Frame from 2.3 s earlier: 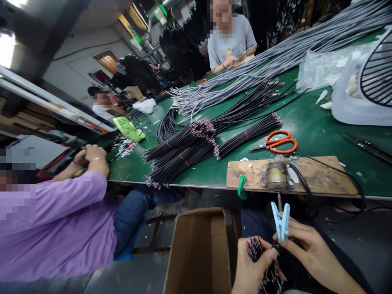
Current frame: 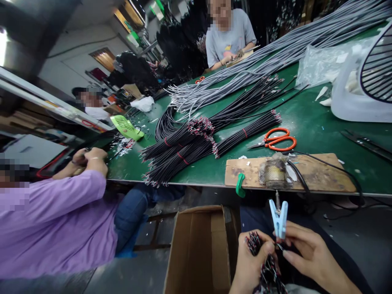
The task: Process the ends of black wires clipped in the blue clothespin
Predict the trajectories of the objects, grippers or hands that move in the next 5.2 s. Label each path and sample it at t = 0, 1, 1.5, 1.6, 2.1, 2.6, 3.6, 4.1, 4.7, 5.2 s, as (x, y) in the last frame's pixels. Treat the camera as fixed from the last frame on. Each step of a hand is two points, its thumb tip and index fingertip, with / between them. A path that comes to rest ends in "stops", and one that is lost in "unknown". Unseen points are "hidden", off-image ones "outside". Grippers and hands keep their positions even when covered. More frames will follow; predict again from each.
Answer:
bundle of black wires: (264, 261) (255, 258) (259, 250) (258, 252) (265, 253) (267, 263) (268, 265) (265, 265) (255, 251) (258, 249)
left hand: (273, 244)/(268, 246) (279, 252)/(273, 250) (279, 244)/(273, 243) (280, 247)/(274, 246) (270, 238)/(264, 235) (276, 250)/(263, 243) (278, 246)/(272, 249) (278, 250)/(273, 255) (281, 249)/(275, 245) (281, 245)/(276, 245)
right hand: (277, 248)/(273, 240) (280, 206)/(266, 214) (285, 200)/(269, 212) (289, 202)/(273, 214) (278, 243)/(277, 248) (273, 236)/(273, 244) (280, 239)/(281, 249) (278, 242)/(282, 252) (279, 205)/(272, 219) (288, 202)/(272, 212)

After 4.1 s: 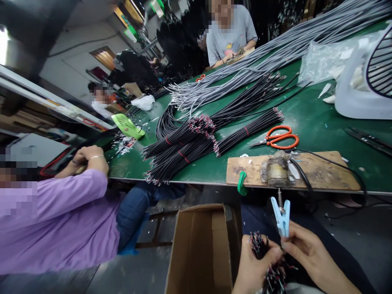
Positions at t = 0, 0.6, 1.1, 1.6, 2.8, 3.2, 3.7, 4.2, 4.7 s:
bundle of black wires: (267, 263) (257, 249) (260, 247) (271, 258) (269, 263) (269, 262) (264, 260) (263, 251) (266, 256)
left hand: (280, 249)/(275, 253) (284, 247)/(278, 244) (284, 244)/(278, 243) (289, 251)/(277, 244) (282, 242)/(279, 245) (277, 242)/(274, 243) (288, 253)/(286, 252) (287, 243)/(284, 244) (283, 245)/(279, 246)
right hand: (280, 240)/(284, 250) (282, 203)/(275, 218) (290, 200)/(274, 210) (281, 241)/(284, 250) (288, 243)/(287, 248) (285, 237)/(288, 251) (287, 217)/(282, 230) (283, 205)/(272, 220) (286, 243)/(277, 240)

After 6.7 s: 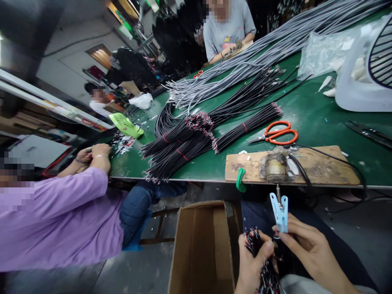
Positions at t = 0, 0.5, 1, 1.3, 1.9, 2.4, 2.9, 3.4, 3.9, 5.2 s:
bundle of black wires: (262, 259) (263, 256) (264, 258) (259, 257) (259, 241) (262, 249) (265, 256) (267, 256) (265, 255) (269, 252)
right hand: (279, 235)/(272, 232) (281, 237)/(276, 233) (279, 243)/(282, 252) (285, 203)/(270, 211) (286, 198)/(267, 207) (280, 228)/(281, 236) (278, 230)/(284, 246) (277, 235)/(281, 243) (284, 222)/(285, 233) (273, 237)/(268, 236)

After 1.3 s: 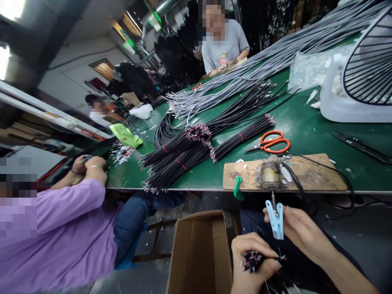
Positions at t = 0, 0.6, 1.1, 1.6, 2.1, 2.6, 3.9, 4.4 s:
bundle of black wires: (256, 266) (257, 251) (260, 259) (264, 266) (265, 266) (263, 265) (267, 262) (263, 266)
left hand: (282, 262)/(279, 259) (278, 244)/(277, 246) (273, 246)/(265, 251) (273, 250)/(268, 254) (278, 253)/(274, 256) (280, 260)/(276, 258) (279, 251)/(265, 244) (272, 245)/(271, 252)
right hand: (280, 210)/(267, 219) (281, 205)/(263, 215) (277, 236)/(279, 244) (275, 239)/(282, 255) (275, 243)/(278, 252) (281, 229)/(282, 241) (271, 246)/(265, 245) (280, 236)/(280, 243)

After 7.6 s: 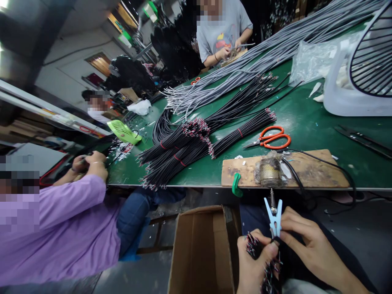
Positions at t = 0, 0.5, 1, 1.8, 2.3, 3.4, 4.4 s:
bundle of black wires: (263, 261) (266, 261) (268, 263) (264, 257) (254, 259) (265, 260) (263, 260)
left hand: (273, 245)/(268, 247) (279, 241)/(276, 251) (280, 244)/(277, 253) (275, 239)/(274, 248) (278, 254)/(273, 249) (277, 246)/(268, 244) (272, 245)/(267, 245)
right hand: (275, 230)/(274, 239) (285, 237)/(278, 233) (278, 237)/(277, 241) (276, 234)/(280, 245) (276, 205)/(261, 210) (276, 234)/(277, 247) (278, 235)/(280, 247)

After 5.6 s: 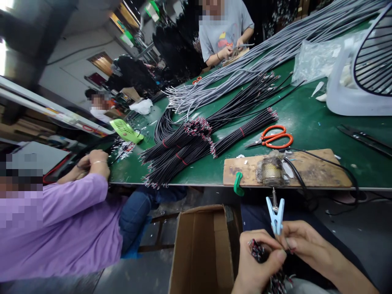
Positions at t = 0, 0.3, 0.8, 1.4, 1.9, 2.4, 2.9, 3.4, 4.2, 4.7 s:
bundle of black wires: (265, 261) (254, 261) (258, 249) (267, 258) (268, 269) outside outside (278, 293) (264, 252) (263, 257)
left hand: (286, 255)/(283, 255) (277, 254)/(278, 252) (270, 240)/(267, 241) (268, 240)/(265, 239) (279, 259)/(266, 251) (283, 282)/(270, 272) (296, 285)/(281, 291) (291, 274)/(284, 277) (283, 243)/(282, 243) (284, 250)/(282, 248)
right hand: (285, 239)/(283, 249) (280, 201)/(263, 208) (287, 197)/(268, 209) (282, 241)/(279, 254) (275, 240)/(280, 251) (292, 279)/(285, 281) (297, 274)/(296, 282) (289, 262)/(293, 275) (276, 204)/(271, 220) (285, 209)/(276, 219)

